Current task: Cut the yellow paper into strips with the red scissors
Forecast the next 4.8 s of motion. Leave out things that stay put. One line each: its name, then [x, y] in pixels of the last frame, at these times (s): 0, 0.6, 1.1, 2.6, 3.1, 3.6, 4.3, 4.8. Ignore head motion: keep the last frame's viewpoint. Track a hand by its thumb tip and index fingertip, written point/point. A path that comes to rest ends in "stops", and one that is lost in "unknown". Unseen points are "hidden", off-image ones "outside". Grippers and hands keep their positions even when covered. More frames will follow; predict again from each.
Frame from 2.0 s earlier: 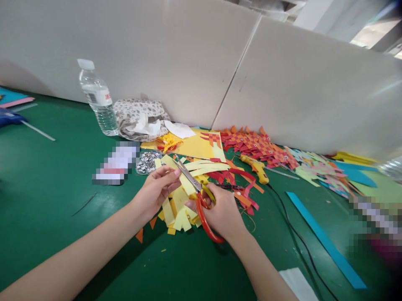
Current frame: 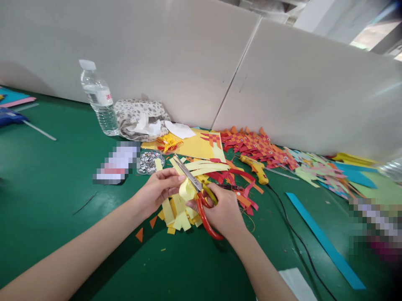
red-handled scissors: [200, 189] [200, 189] [200, 190] hidden hidden [239, 176] [242, 176] [244, 176]
bunch of pale yellow paper strips: hidden hidden hidden hidden [195, 168] [184, 128] [203, 178] [202, 175]
left hand: [185, 178]/[181, 177] [187, 182]/[182, 182] [189, 186]/[184, 184] [187, 181]/[190, 180] [188, 178]/[185, 176] [185, 142]/[181, 140] [201, 186]/[201, 189] [188, 185]/[184, 186]

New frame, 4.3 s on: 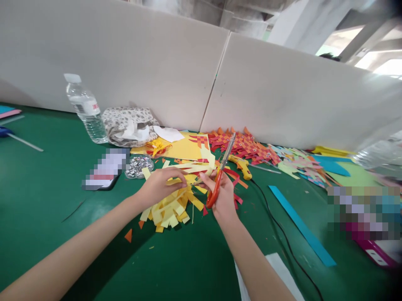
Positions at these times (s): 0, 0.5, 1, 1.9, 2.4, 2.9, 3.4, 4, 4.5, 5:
red-handled scissors: [220, 171] [222, 171] [191, 187] [193, 184] stops
bunch of pale yellow paper strips: [187, 176] [186, 174] [179, 182] [178, 188] [176, 187] [176, 186] [176, 186] [176, 185] [176, 185] [171, 183]
left hand: [185, 184]/[185, 186] [174, 184]/[171, 186] [173, 177]/[173, 179] [176, 184]/[169, 183] [175, 183]/[170, 184] [175, 183]/[169, 185] [175, 183]/[171, 185] [172, 178]/[172, 181] [172, 178]/[171, 181] [164, 169]/[162, 173]
right hand: [203, 173]/[212, 176] [204, 174]/[210, 176] [177, 204]/[187, 195] [175, 200]/[188, 191] [175, 199]/[189, 191] [174, 199]/[189, 191] [175, 198]/[189, 190] stops

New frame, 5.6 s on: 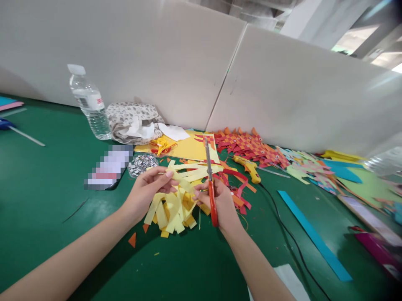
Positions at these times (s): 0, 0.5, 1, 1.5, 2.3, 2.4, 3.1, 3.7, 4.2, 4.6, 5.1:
red-handled scissors: [210, 181] [231, 174] [232, 175] [232, 174] [226, 174] [225, 177] [231, 175] [231, 180] [244, 173] [242, 174] [222, 181]
bunch of pale yellow paper strips: [184, 182] [192, 181] [194, 183] [193, 182] [191, 189] [192, 191] [194, 182] [200, 183] [209, 186] [206, 179] [195, 181]
left hand: [173, 173]/[172, 176] [182, 186]/[179, 182] [181, 185]/[179, 185] [181, 188]/[178, 184] [166, 183]/[172, 179] [167, 181]/[172, 180] [170, 172]/[173, 169] [174, 175]/[184, 171] [184, 185]/[192, 181] [179, 179]/[185, 172] [190, 191]/[185, 173]
right hand: [193, 191]/[204, 188] [207, 182]/[220, 181] [210, 180]/[221, 181] [209, 180]/[221, 179] [210, 180]/[216, 180] [209, 180]/[216, 181] [215, 177]/[221, 179] [209, 203]/[219, 196] [215, 186]/[228, 180] [216, 186]/[226, 182] [204, 189]/[212, 191]

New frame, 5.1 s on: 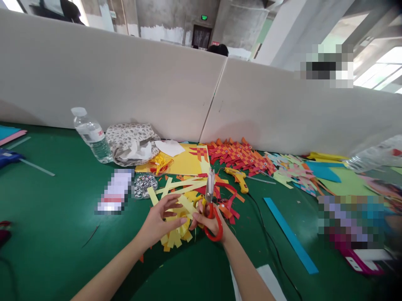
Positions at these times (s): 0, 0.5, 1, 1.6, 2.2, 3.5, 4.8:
red-handled scissors: [210, 203] [211, 203] [202, 209] [201, 210] [201, 207] [201, 206] [215, 193]
bunch of pale yellow paper strips: [188, 205] [189, 208] [183, 213] [183, 211] [183, 212] [181, 206] [191, 201]
left hand: [184, 215]/[180, 197] [182, 204]/[178, 191] [182, 208]/[177, 211] [179, 205]/[179, 208] [180, 208]/[178, 206] [174, 200]/[174, 201] [170, 203]/[175, 200]
right hand: [195, 213]/[203, 211] [193, 214]/[205, 211] [185, 221]/[198, 214] [185, 217]/[196, 212] [185, 217]/[196, 211] [187, 216]/[196, 210] [201, 202]/[209, 200]

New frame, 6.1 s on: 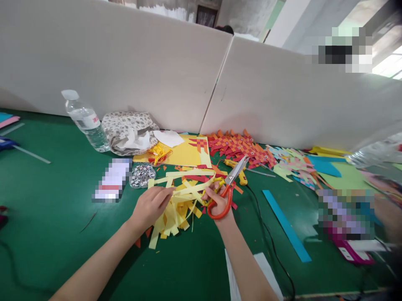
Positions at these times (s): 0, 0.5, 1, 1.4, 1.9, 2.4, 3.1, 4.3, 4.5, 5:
red-handled scissors: [225, 186] [218, 194] [220, 191] [201, 200] [198, 197] [204, 195] [211, 190] [220, 187] [220, 187] [208, 194]
bunch of pale yellow paper strips: [188, 194] [189, 199] [188, 200] [184, 205] [180, 203] [183, 204] [186, 202] [186, 193] [186, 194] [182, 207]
left hand: [168, 197]/[175, 192] [179, 201]/[183, 195] [180, 211]/[186, 211] [176, 195]/[182, 191] [181, 207]/[179, 190] [182, 211]/[180, 191] [182, 205]/[181, 199] [175, 194]/[171, 187] [175, 194]/[170, 189] [179, 207]/[180, 207]
right hand: [206, 187]/[215, 189] [196, 203]/[206, 199] [197, 202]/[206, 199] [187, 220]/[197, 210] [184, 209]/[193, 204] [184, 204]/[196, 199] [190, 198]/[202, 195] [200, 191]/[211, 191] [200, 191]/[211, 191] [189, 201]/[199, 198]

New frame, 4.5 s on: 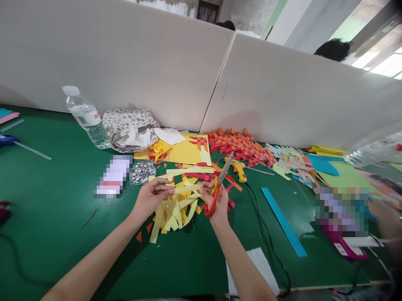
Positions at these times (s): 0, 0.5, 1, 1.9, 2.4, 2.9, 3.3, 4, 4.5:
red-handled scissors: [219, 184] [208, 190] [210, 187] [195, 194] [185, 198] stops
bunch of pale yellow paper strips: [186, 190] [182, 203] [181, 198] [175, 197] [172, 191] [173, 193] stops
left hand: [175, 190]/[170, 185] [180, 203]/[180, 203] [181, 201]/[180, 205] [172, 186]/[171, 187] [164, 181]/[163, 183] [168, 183]/[167, 186] stops
right hand: [200, 188]/[210, 188] [189, 197]/[199, 194] [190, 193]/[200, 192] [186, 200]/[193, 194] [178, 206]/[189, 202] [179, 205]/[189, 202] [177, 205]/[190, 203] [176, 206]/[192, 205] [176, 204]/[192, 206]

